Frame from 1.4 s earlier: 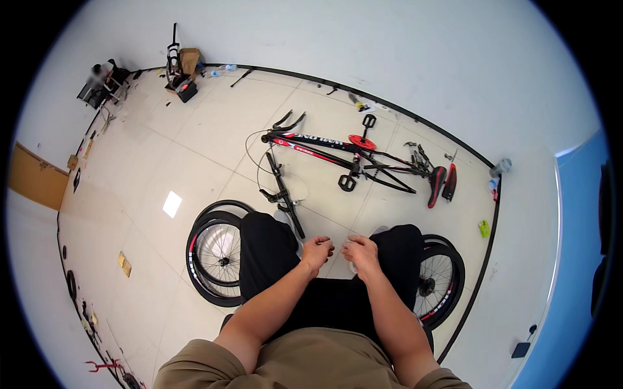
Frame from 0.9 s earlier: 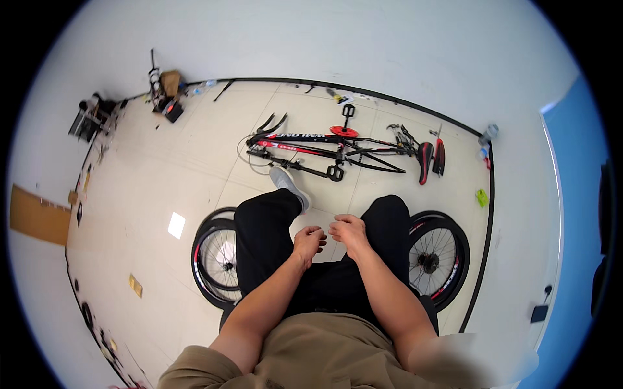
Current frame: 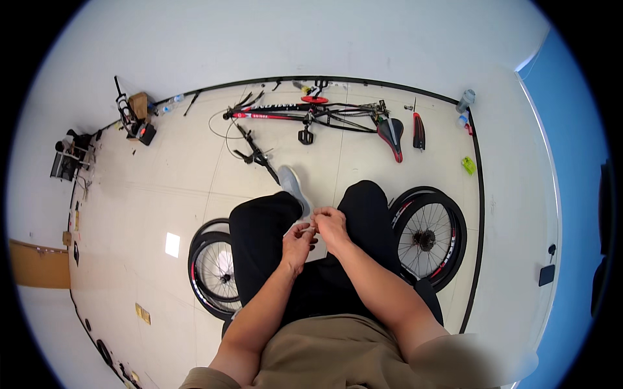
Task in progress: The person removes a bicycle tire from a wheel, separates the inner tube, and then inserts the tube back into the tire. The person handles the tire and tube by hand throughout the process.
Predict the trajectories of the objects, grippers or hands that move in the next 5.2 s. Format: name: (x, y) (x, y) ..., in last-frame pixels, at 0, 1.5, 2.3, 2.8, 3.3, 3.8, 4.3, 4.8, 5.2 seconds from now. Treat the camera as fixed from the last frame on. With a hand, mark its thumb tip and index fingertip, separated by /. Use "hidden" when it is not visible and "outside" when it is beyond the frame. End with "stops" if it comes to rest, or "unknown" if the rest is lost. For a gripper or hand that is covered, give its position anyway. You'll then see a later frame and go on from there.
black knobby bicycle tire: (218, 275) (222, 272) (221, 268) (218, 269) (183, 297) (168, 260) (143, 166) (242, 160) (275, 176)
spoked wheel rim with yellow tape: (225, 277) (227, 279) (226, 279) (223, 279) (193, 292) (178, 253) (159, 152) (255, 157) (291, 178)
left hand: (313, 230)/(311, 225) (261, 255)/(251, 263) (254, 246)/(249, 255) (244, 260)/(244, 263) (173, 295)/(175, 298) (151, 255)/(155, 255) (117, 156)/(123, 158) (236, 157)/(243, 161) (289, 182)/(288, 181)
right hand: (318, 218)/(314, 213) (341, 229)/(340, 227) (332, 241)/(332, 241) (329, 235)/(329, 234) (322, 224)/(321, 222) (320, 219)/(320, 214) (319, 213)/(318, 208) (333, 204)/(333, 199) (334, 207)/(333, 203)

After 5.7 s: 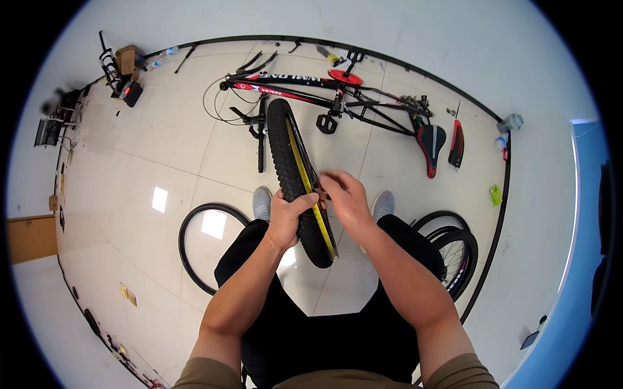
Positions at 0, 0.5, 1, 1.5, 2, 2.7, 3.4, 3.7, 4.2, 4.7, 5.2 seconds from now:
black knobby bicycle tire: (298, 183) (298, 157) (281, 163) (280, 145) (266, 130) (263, 141) (275, 148) (274, 147) (272, 146) stops
spoked wheel rim with yellow tape: (312, 185) (325, 166) (346, 166) (349, 167) (355, 163) (350, 162) (349, 163) (339, 153) (343, 135) (342, 133) (328, 122)
left hand: (314, 195)/(316, 188) (300, 174)/(300, 168) (255, 150)/(273, 157) (285, 132)/(285, 125) (281, 119)/(276, 110) (239, 121)/(254, 122) (243, 123)/(261, 126) (246, 122)/(263, 127) (242, 123)/(261, 127) stops
right hand: (324, 182)/(319, 180) (315, 162)/(317, 162) (345, 166)/(343, 165) (357, 162)/(359, 159) (367, 159)/(367, 156) (359, 161)/(358, 160) (356, 162)/(355, 160) (351, 161)/(349, 156) (373, 121)/(379, 111) (379, 116)/(384, 107) (358, 114)/(360, 101)

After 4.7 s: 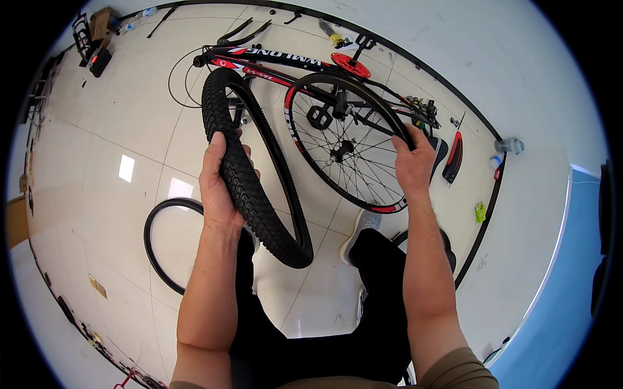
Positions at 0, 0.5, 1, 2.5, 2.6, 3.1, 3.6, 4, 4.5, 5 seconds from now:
spoked wheel rim with yellow tape: (346, 148) (334, 135) (324, 134) (318, 128) (318, 126) (317, 119) (319, 117) (320, 116) (319, 116) (324, 113)
right hand: (396, 137)/(402, 125) (373, 134)/(379, 117) (368, 132)/(374, 115) (359, 126)/(366, 110) (359, 123)/(366, 108) (355, 112)/(364, 95) (364, 110)/(373, 95) (367, 110)/(374, 95) (371, 108)/(379, 93) (382, 103)/(397, 89)

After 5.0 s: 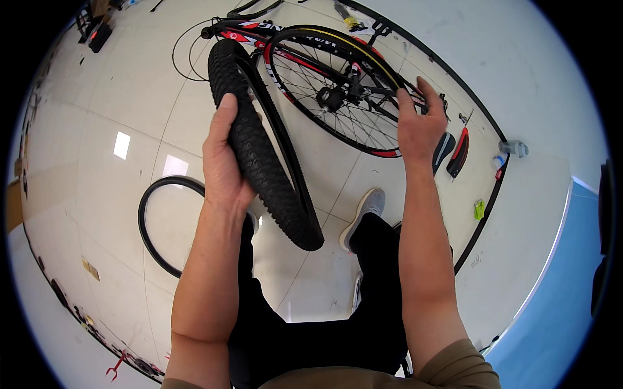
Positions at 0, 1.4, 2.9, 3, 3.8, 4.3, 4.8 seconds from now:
black knobby bicycle tire: (265, 145) (282, 137) (320, 191) (318, 191) (334, 201) (311, 224) (316, 217)
black inner tube: (181, 229) (188, 228) (78, 362) (78, 377) (310, 321) (301, 276) (301, 274)
left hand: (226, 92)/(257, 96) (232, 221)/(226, 221) unknown
right hand: (403, 91)/(419, 78) (318, 200)/(324, 160) (331, 243)/(337, 223) (330, 243)/(336, 223) (342, 249)/(344, 227) (302, 280)/(297, 258) (314, 248)/(309, 236)

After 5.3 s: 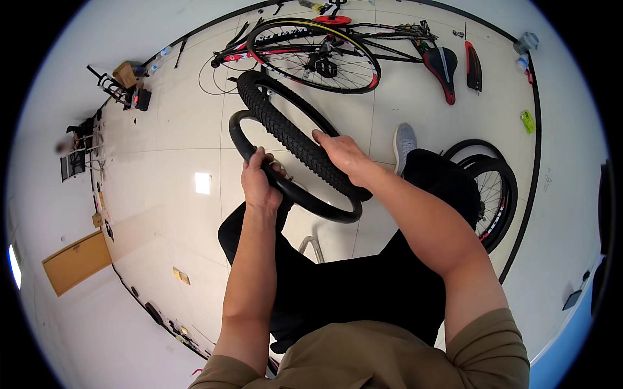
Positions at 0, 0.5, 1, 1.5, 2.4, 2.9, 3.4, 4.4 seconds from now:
black knobby bicycle tire: (303, 136) (303, 144) (304, 147) (313, 143) (291, 148) (290, 147) (284, 150) (273, 162)
black inner tube: (295, 166) (303, 163) (308, 165) (319, 159) (324, 129) (328, 110) (317, 123) (256, 130)
left hand: (261, 148)/(262, 154) (278, 146)/(284, 146) (293, 155)/(310, 156) (313, 150)/(307, 148) (316, 203)/(299, 193) (281, 165)/(279, 161) (281, 163)/(276, 155) (241, 166)/(261, 148)
right hand: (316, 132)/(316, 159) (312, 163)/(314, 166) (303, 149)/(299, 156) (299, 144)/(299, 148) (298, 101)/(311, 111) (317, 106)/(308, 101) (310, 121)/(304, 111) (295, 200)/(290, 195)

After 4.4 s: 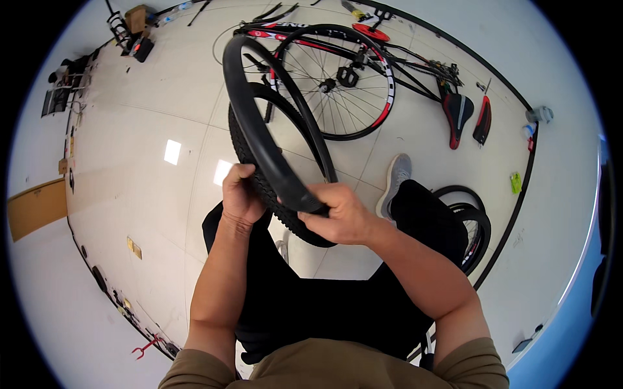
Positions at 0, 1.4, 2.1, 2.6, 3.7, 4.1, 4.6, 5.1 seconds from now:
black knobby bicycle tire: (282, 165) (286, 162) (288, 140) (276, 147) (283, 145) (285, 158) (272, 160) (278, 162)
black inner tube: (279, 126) (281, 140) (293, 129) (285, 117) (276, 132) (282, 143) (263, 157) (270, 160)
left hand: (247, 162)/(272, 146) (232, 107)/(274, 96) (254, 106)/(282, 100) (254, 113)/(275, 99) (225, 105)/(267, 96) (225, 106)/(268, 94) (225, 109)/(267, 96) (230, 106)/(269, 94)
right hand: (304, 217)/(299, 209) (331, 205)/(335, 206) (327, 133)/(324, 137) (254, 72)/(266, 86) (293, 223)/(296, 202) (326, 157)/(332, 146) (317, 157)/(326, 146) (316, 167)/(319, 160)

